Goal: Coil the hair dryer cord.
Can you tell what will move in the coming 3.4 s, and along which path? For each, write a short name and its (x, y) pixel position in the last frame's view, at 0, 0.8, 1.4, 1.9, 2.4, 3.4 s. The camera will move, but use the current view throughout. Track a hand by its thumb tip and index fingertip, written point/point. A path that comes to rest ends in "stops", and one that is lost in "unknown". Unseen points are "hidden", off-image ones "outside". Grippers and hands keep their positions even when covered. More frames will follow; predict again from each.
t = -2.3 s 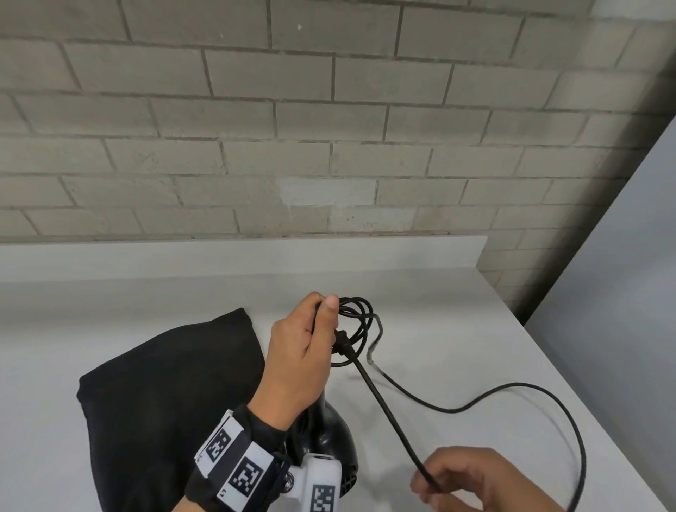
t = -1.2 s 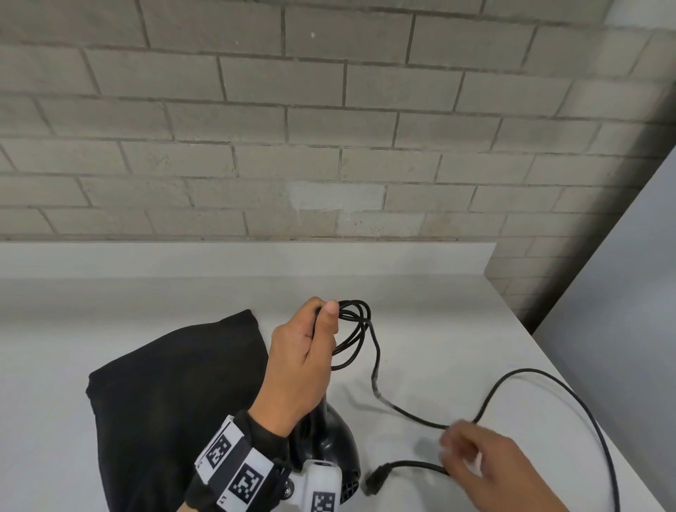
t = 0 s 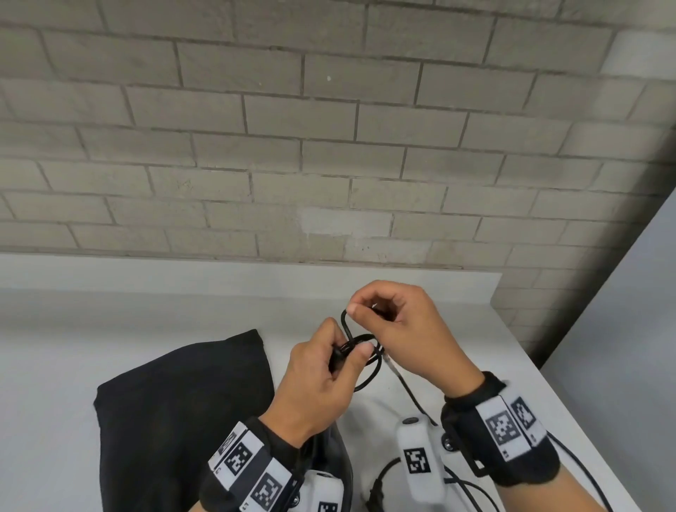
black hair dryer power cord: (362, 357) (358, 356) (360, 353) (368, 362) (370, 362) (348, 353)
left hand: (368, 346)/(340, 361) (336, 327)/(339, 353) (339, 326)/(347, 350) (346, 327)/(349, 349) (350, 328)/(355, 348) (323, 323)/(329, 343)
right hand: (351, 306)/(350, 312) (343, 376)/(345, 354) (360, 363)/(353, 358) (363, 400)/(364, 381) (347, 418)/(355, 417) outside

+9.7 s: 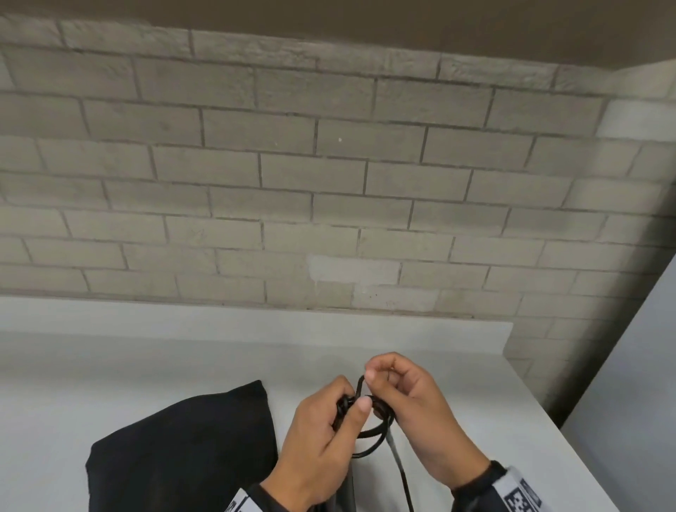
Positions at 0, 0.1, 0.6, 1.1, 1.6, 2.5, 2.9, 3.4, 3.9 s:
black hair dryer power cord: (370, 424) (369, 424) (370, 416) (371, 407) (379, 406) (386, 420) (390, 419) (385, 428) (374, 417)
black hair dryer: (342, 498) (341, 496) (337, 506) outside outside (356, 509) outside outside outside
left hand: (370, 399)/(351, 423) (368, 399)/(351, 422) (360, 394)/(365, 384) (362, 394)/(356, 414) (372, 400)/(378, 379) (379, 398)/(388, 403) (381, 400)/(389, 404) (373, 394)/(380, 399) (358, 391)/(366, 394)
right hand: (365, 374)/(363, 378) (364, 379)/(366, 387) (361, 430)/(354, 410) (354, 426)/(351, 412) (373, 409)/(374, 439) (363, 482)/(374, 442) (368, 447)/(367, 442) (450, 424)/(425, 405) (353, 509)/(356, 450)

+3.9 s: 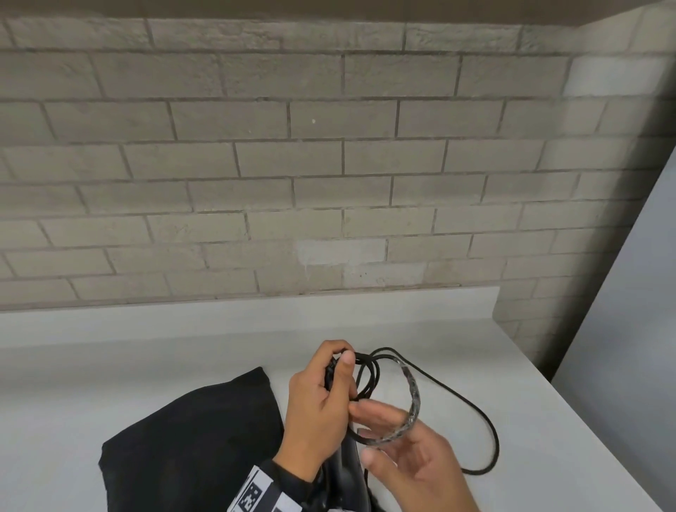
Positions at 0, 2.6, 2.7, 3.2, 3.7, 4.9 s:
left hand: (350, 358)/(359, 361) (367, 357)/(376, 359) (370, 357)/(377, 360) (361, 354)/(369, 360) (358, 353)/(364, 359) (360, 366)/(362, 377)
right hand: (354, 462)/(353, 411) (410, 503)/(402, 475) (387, 460)/(384, 448) (416, 459)/(400, 466) unknown

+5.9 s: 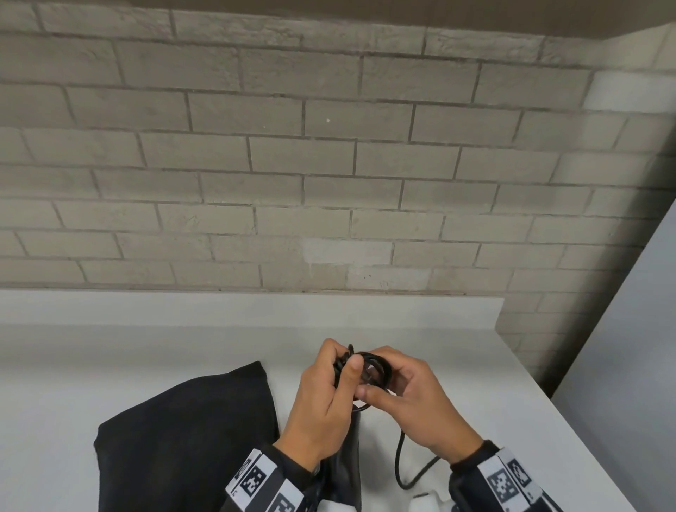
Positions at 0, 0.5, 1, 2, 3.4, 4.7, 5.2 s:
black hair dryer power cord: (370, 375) (368, 374) (365, 365) (381, 387) (392, 388) (370, 378) (377, 384)
black hair dryer: (341, 470) (342, 484) (342, 487) (351, 485) (354, 484) (342, 475) (346, 471)
left hand: (360, 359)/(353, 372) (353, 355)/(356, 367) (355, 358)/(354, 369) (364, 352)/(371, 364) (375, 355)/(377, 375) (358, 345)/(359, 365) (368, 347)/(365, 368)
right hand: (355, 388)/(352, 366) (351, 393)/(370, 358) (351, 383)/(349, 381) (386, 372)/(382, 393) (375, 452)/(386, 404) (347, 421)/(337, 445) unknown

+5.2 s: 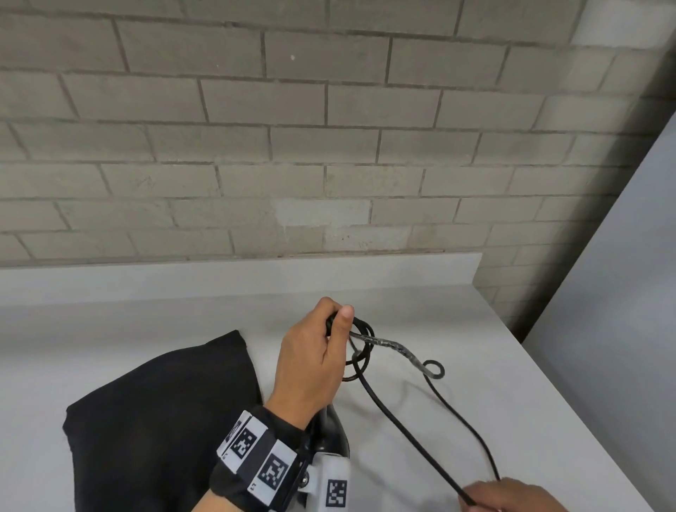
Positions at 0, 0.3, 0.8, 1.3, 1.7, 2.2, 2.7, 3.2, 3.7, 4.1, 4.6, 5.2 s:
black hair dryer power cord: (357, 346) (351, 340) (344, 340) (340, 338) (346, 341) (343, 343) (352, 354) (338, 338) (341, 330) (342, 324) (349, 328) (354, 340)
black hair dryer: (327, 435) (327, 432) (323, 430) (320, 428) (320, 429) (319, 430) (323, 423) (317, 415) (318, 426) (321, 431) (324, 433) (326, 434)
left hand: (346, 310)/(345, 331) (339, 308)/(340, 326) (330, 308)/(334, 325) (323, 304)/(328, 329) (330, 307)/(331, 332) (334, 308)/(333, 332) (360, 334)/(333, 348) (328, 315)/(320, 335) (332, 309)/(332, 320) (335, 311)/(330, 324) (337, 307)/(337, 323) (346, 308)/(347, 327)

